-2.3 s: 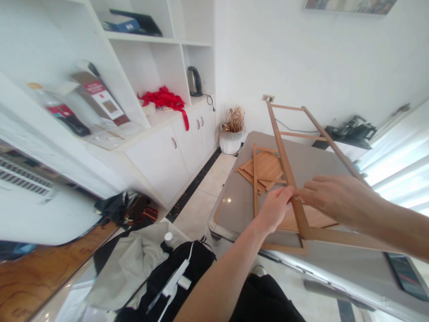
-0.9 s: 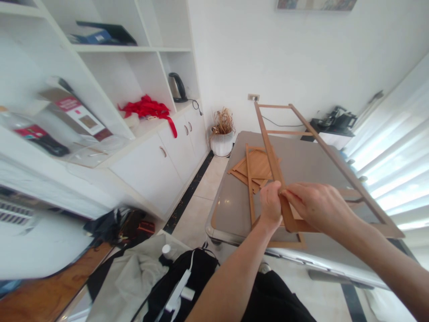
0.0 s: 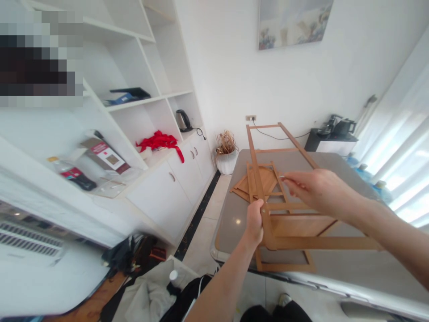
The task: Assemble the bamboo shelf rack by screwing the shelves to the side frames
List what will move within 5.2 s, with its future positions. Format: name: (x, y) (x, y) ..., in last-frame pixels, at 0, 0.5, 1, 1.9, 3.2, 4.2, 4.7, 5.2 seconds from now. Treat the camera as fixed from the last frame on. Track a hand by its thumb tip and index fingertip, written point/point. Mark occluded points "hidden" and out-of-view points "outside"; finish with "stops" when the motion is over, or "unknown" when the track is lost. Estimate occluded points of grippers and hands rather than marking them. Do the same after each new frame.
partly assembled bamboo rack: (292, 210) (308, 200) (301, 202) (329, 148) (321, 150) (353, 148) (362, 158) (323, 180)
metal Allen key: (282, 178) (310, 210) (332, 235) (332, 235) hidden hidden hidden hidden
left hand: (264, 202)/(262, 214) (278, 195)/(278, 196) (275, 187)/(270, 184) (303, 156)/(296, 150) (302, 176)/(299, 174) (351, 147)/(346, 155) (392, 136)/(387, 145) (385, 137)/(381, 145)

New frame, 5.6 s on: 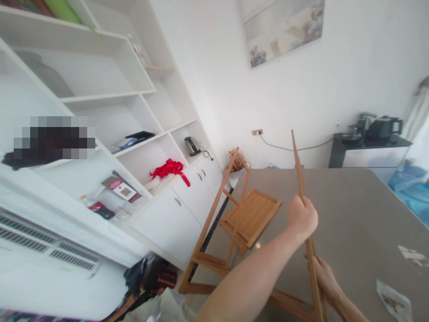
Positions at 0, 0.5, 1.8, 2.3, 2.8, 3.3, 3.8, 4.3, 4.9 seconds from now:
partly assembled bamboo rack: (258, 264) (258, 260) (322, 205) (291, 209) (284, 232) (277, 257) (278, 249) (282, 253) (281, 265)
left hand: (305, 198)/(309, 205) (311, 206)/(310, 206) (321, 214)/(309, 211) (328, 202)/(320, 204) (324, 190)/(319, 181) (224, 218)/(226, 209) (229, 224)/(226, 218) (233, 223)/(229, 216) (233, 226)/(229, 215)

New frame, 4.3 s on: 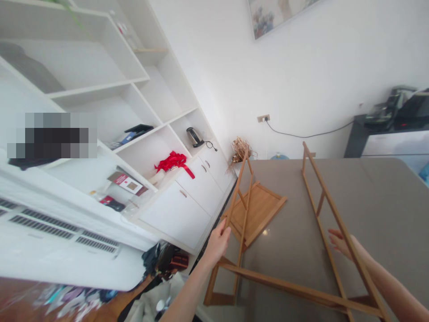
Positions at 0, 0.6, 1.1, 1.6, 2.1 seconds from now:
partly assembled bamboo rack: (285, 264) (282, 281) (272, 277) (270, 273) (273, 277)
left hand: (230, 228)/(227, 218) (229, 232)/(226, 217) (225, 235)/(223, 217) (227, 230)/(226, 216) (227, 231)/(226, 218)
right hand: (330, 234)/(326, 235) (345, 261)/(341, 257) (337, 247)/(344, 232) (336, 240)/(344, 232) (339, 241)/(343, 232)

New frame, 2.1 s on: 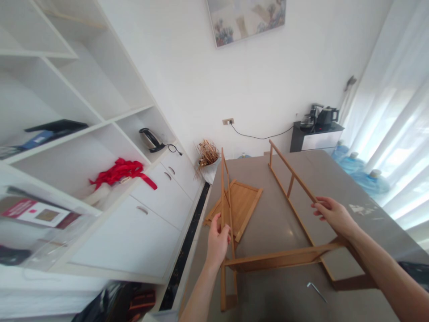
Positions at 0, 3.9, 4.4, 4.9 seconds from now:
partly assembled bamboo rack: (278, 250) (275, 249) (292, 261) (289, 250)
bamboo shelf panel: (238, 207) (180, 174) (259, 149) (262, 168)
left hand: (228, 225)/(221, 214) (154, 195)/(155, 195) (224, 177)/(228, 176) (232, 208)/(230, 198)
right hand: (315, 205)/(314, 199) (312, 198)/(315, 197) (291, 154)/(283, 150) (289, 163)/(284, 162)

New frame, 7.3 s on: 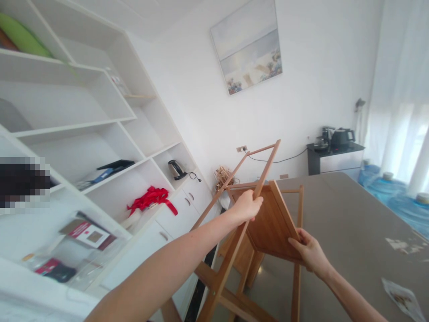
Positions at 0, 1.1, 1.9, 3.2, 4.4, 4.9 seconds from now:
partly assembled bamboo rack: (245, 264) (248, 260) (247, 255) (245, 247) (245, 249) (250, 257)
left hand: (264, 199)/(259, 201) (236, 198)/(235, 198) (238, 198)/(239, 197) (241, 196)/(243, 192) (245, 193)/(247, 193) (246, 193)/(249, 193)
right hand: (289, 239)/(288, 237) (292, 253)/(287, 245) (289, 250)/(288, 251) (286, 245)/(285, 248) (288, 244)/(288, 248) (290, 248)/(291, 252)

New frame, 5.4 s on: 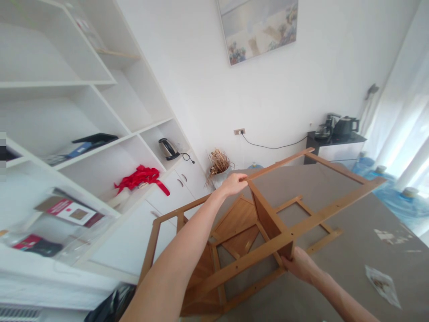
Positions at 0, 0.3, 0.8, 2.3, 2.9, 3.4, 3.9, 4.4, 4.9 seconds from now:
partly assembled bamboo rack: (245, 250) (246, 252) (243, 253) (247, 233) (246, 234) (253, 237) (261, 243) (266, 244) (252, 247)
left hand: (245, 184)/(250, 181) (246, 187)/(252, 183) (281, 269)/(280, 249) (280, 263)/(282, 244) (280, 262)/(281, 243) (287, 257)/(289, 245) (293, 258)/(292, 246) (293, 257)/(292, 246) (287, 263)/(289, 251)
right hand: (282, 256)/(282, 260) (282, 268)/(281, 272) (283, 273)/(279, 273) (276, 265)/(270, 253) unknown

